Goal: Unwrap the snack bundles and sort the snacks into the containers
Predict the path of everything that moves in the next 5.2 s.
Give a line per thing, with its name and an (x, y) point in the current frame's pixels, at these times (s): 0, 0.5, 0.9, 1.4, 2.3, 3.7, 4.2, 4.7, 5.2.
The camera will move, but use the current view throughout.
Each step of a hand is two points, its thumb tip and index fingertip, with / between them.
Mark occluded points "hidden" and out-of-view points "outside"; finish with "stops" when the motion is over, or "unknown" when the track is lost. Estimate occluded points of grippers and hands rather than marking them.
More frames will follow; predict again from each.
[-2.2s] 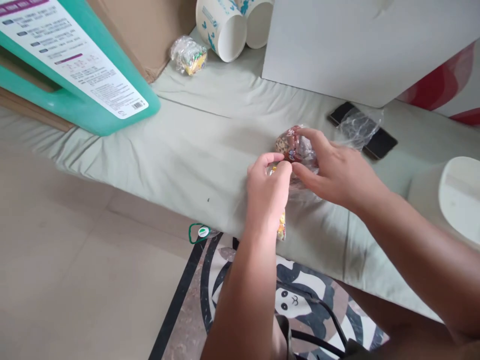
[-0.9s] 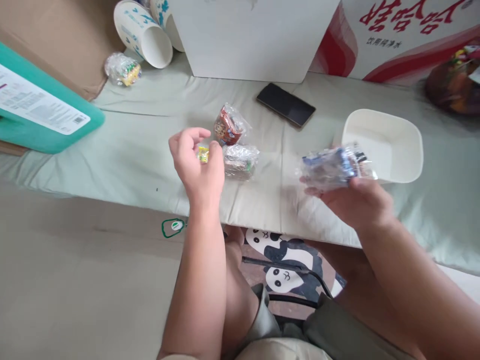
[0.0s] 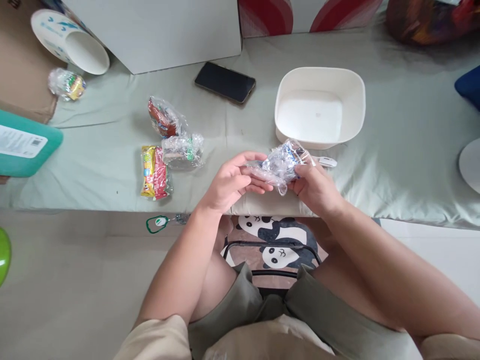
blue and beige snack packets: (287, 163) (269, 179) (241, 165) (248, 157) (223, 142) (78, 137) (88, 143) (89, 141) (64, 125)
clear plastic wrap sheet: (281, 168) (268, 181) (243, 165) (250, 157) (224, 141) (76, 135) (86, 140) (88, 139) (61, 122)
white utility knife: (323, 161) (323, 161) (295, 156) (291, 169) (273, 180) hidden hidden hidden (255, 162)
white paper cup with teal leaf print: (71, 43) (71, 43) (71, 43) (71, 43) (71, 43) (54, 44) (69, 59) (71, 71) outside
left hand: (263, 182)/(265, 160) (270, 185)/(268, 160) (247, 155)/(235, 152) (252, 154)/(244, 141) (208, 130)/(208, 129) (60, 144)/(66, 143) (75, 148)/(77, 143) (77, 148)/(80, 141) (35, 127)/(50, 124)
right hand: (289, 168)/(278, 153) (275, 174)/(271, 169) (299, 172)/(295, 161) (288, 171)/(283, 167) (273, 183)/(275, 197) (78, 85)/(46, 62) (51, 71)/(45, 47) (79, 92)/(70, 88) (110, 70)/(105, 57)

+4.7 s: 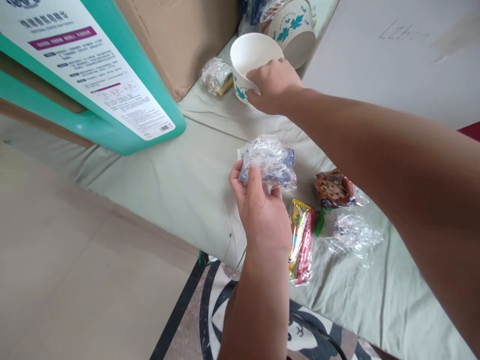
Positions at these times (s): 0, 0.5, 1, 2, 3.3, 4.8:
blue and beige snack packets: (268, 165) (341, 174) outside outside outside (434, 295)
clear plastic wrap sheet: (269, 162) (344, 170) outside outside outside (478, 346)
white utility knife: hidden (471, 298) (471, 298) outside outside outside
white paper cup with teal leaf print: (255, 68) outside outside outside stops
left hand: (255, 168)/(247, 154) (319, 169)/(305, 157) outside outside outside/(476, 269) (458, 285)/(438, 261)
right hand: (251, 92)/(261, 90) (478, 156)/outside outside outside outside outside

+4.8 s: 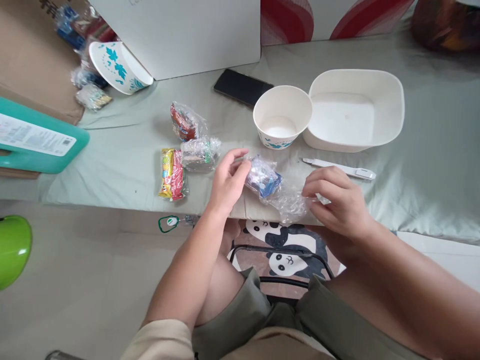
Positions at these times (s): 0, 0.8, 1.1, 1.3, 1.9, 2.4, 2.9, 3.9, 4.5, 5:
blue and beige snack packets: (263, 177) (293, 171) (298, 171) (297, 169) (293, 179) (293, 179) (281, 186) (448, 93) (348, 113) (348, 113)
clear plastic wrap sheet: (281, 195) (304, 171) (309, 171) (292, 168) (289, 166) (258, 174) (253, 171) (279, 177) (270, 193) (266, 188)
left hand: (251, 161)/(251, 152) (227, 159)/(219, 164) (266, 179)/(261, 161) (263, 170)/(265, 171) (249, 149)/(254, 158) (246, 124)/(243, 136) (237, 126)/(235, 136) (231, 131)/(233, 143) (229, 126)/(234, 141) (222, 123)/(229, 137)
right hand: (311, 192)/(305, 200) (360, 170)/(349, 172) (321, 180)/(315, 173) (316, 183)/(311, 180) (355, 144)/(336, 147) (304, 170)/(279, 170) (287, 195)/(268, 170) (397, 112)/(425, 87) (380, 208)/(345, 145) (314, 181)/(306, 174)

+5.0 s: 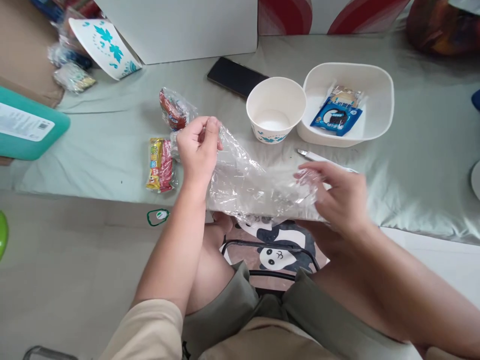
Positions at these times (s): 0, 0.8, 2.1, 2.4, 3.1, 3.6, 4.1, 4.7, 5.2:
clear plastic wrap sheet: (257, 182) (287, 169) (285, 161) (284, 165) (283, 173) (284, 179) (273, 184) (266, 206) (287, 181)
left hand: (213, 113)/(220, 129) (233, 137)/(225, 135) (231, 134)/(218, 111) (235, 130)/(235, 134) (226, 136)/(218, 139) (232, 147)/(224, 135) (222, 153)/(219, 154) (242, 188)/(245, 153) (243, 141)/(245, 137)
right hand: (304, 177)/(296, 169) (376, 142)/(373, 141) (364, 152)/(352, 144) (360, 162)/(345, 143) (354, 160)/(353, 162) (350, 181)/(349, 183) (326, 207)/(325, 209) (263, 197)/(259, 159) (297, 164)/(308, 181)

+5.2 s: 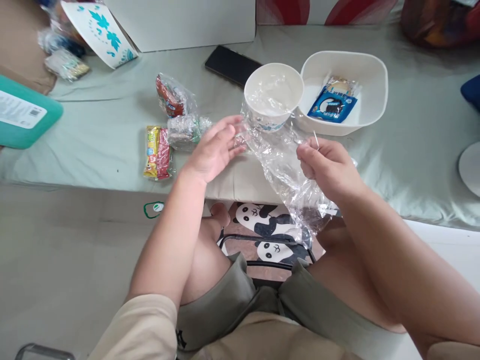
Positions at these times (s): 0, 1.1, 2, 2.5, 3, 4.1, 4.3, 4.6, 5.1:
clear plastic wrap sheet: (283, 165) (261, 166) (286, 185) (275, 174) (283, 167) (276, 144) (280, 144) (289, 159) (282, 172)
left hand: (240, 124)/(241, 122) (257, 160)/(268, 160) (265, 151)/(263, 142) (261, 143)/(263, 134) (261, 154)/(261, 157) (262, 146)/(259, 147) (265, 146)/(262, 149) (261, 147)/(259, 147) (263, 167)/(271, 154)
right hand: (293, 146)/(304, 164) (281, 172)/(284, 157) (304, 146)/(307, 150) (294, 162)/(301, 140) (318, 139)/(313, 132) (286, 155)/(287, 149) (289, 154)/(284, 147) (309, 148)/(303, 149) (292, 162)/(292, 143)

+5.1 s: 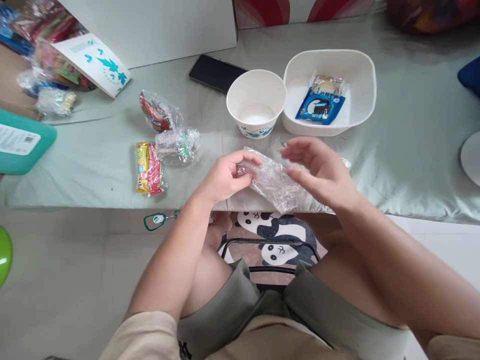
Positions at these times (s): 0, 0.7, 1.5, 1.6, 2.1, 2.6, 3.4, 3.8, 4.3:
clear plastic wrap sheet: (273, 181) (264, 173) (261, 95) (254, 96) (252, 119) (246, 139) (252, 141) (256, 142) (264, 144)
white paper cup with teal leaf print: (257, 103) (257, 103) (257, 103) (257, 103) (254, 107) (258, 123) (269, 135) stops
left hand: (254, 177)/(260, 163) (262, 177)/(271, 164) (238, 140)/(233, 132) (236, 140)/(233, 133) (236, 143)/(232, 130) (240, 151)/(236, 148) (248, 160)/(246, 155) (249, 161)/(246, 157) (251, 162)/(248, 159)
right hand: (280, 173)/(280, 151) (272, 178)/(270, 172) (275, 97)/(260, 90) (267, 104)/(251, 92) (243, 123)/(245, 132) (244, 138)/(255, 162) (244, 144)/(255, 158) (248, 145)/(257, 161) (273, 139)/(264, 135)

